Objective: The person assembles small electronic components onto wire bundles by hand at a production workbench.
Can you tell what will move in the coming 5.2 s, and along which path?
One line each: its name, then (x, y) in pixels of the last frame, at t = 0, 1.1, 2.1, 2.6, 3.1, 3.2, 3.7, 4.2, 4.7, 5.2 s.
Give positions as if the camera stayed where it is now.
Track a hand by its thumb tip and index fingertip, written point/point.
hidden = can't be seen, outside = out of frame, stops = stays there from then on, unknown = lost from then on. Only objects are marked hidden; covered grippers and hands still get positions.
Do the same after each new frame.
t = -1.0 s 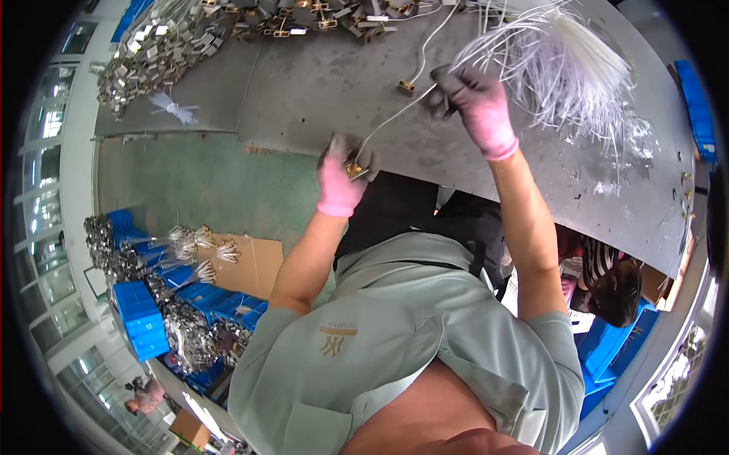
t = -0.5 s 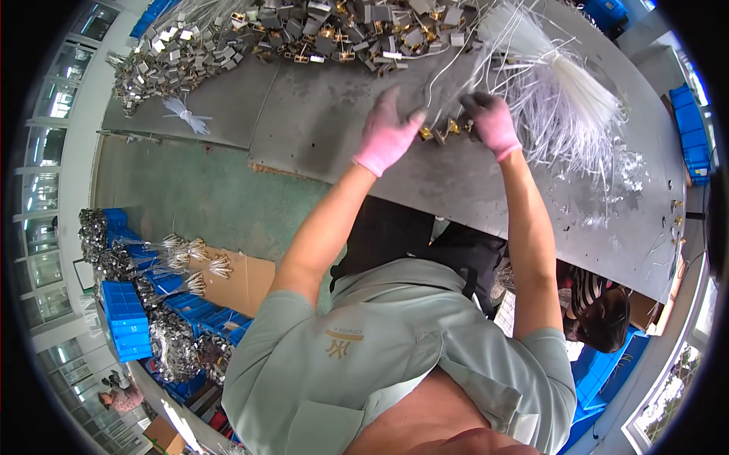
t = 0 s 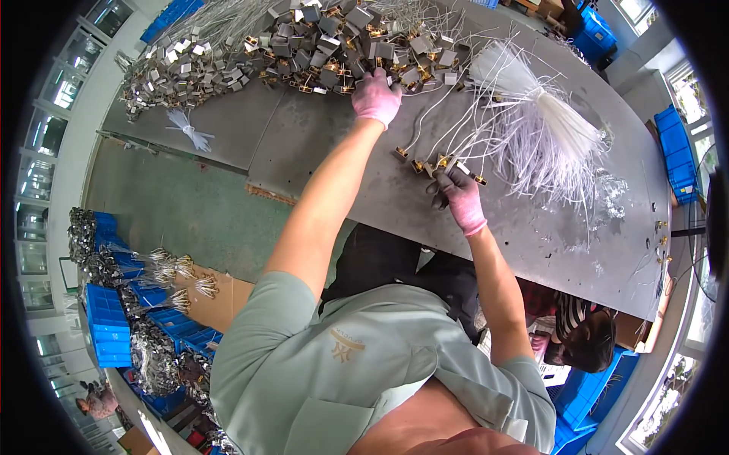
brass component with white wire: (377, 77) (323, 235) (320, 259) (391, 165) hidden hidden hidden hidden hidden hidden
brass component with white wire: hidden hidden (368, 115) (368, 115) (352, 126) (339, 161) (302, 288) (302, 270) (358, 232) (378, 217)
left hand: (397, 87)/(378, 76) (328, 224)/(324, 229) (321, 258)/(310, 273) (390, 173)/(382, 151) (363, 136)/(357, 126) (345, 170)/(340, 150) (299, 277)/(305, 287) (292, 262)/(297, 274) (356, 208)/(356, 230) (378, 173)/(394, 184)
right hand: (442, 174)/(434, 177) (386, 158)/(379, 156) (423, 132)/(414, 134) (388, 177)/(383, 174) (443, 158)/(433, 159) (428, 166)/(419, 166) (402, 142)/(394, 138) (433, 134)/(422, 131) (382, 202)/(383, 203) (398, 169)/(405, 176)

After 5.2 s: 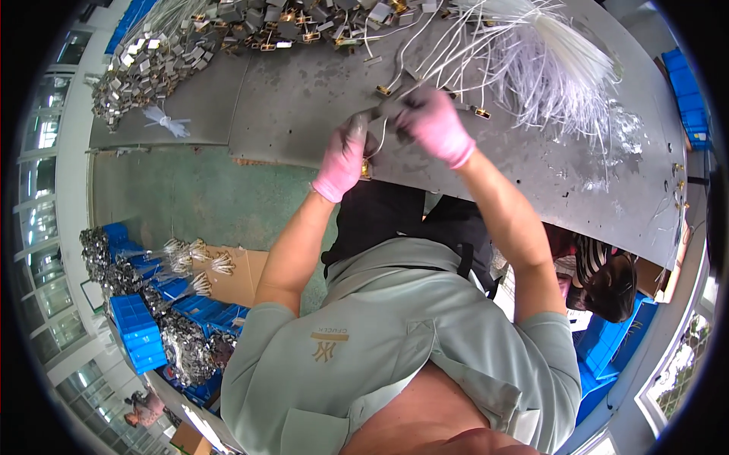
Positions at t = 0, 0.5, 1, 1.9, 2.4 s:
brass component with white wire: (366, 167) (390, 124) (409, 103) (456, 127) (456, 127)
translucent white sleeving tubes: hidden hidden hidden (527, 102) (512, 133)
left hand: (357, 117)/(381, 127) (419, 135)/(409, 106) (406, 112)/(396, 118) (356, 84)/(348, 72) (376, 47)/(372, 47)
right hand: (381, 109)/(391, 116) (422, 80)/(424, 93) (433, 76)/(433, 81) (519, 108)/(535, 122) (504, 155)/(495, 158)

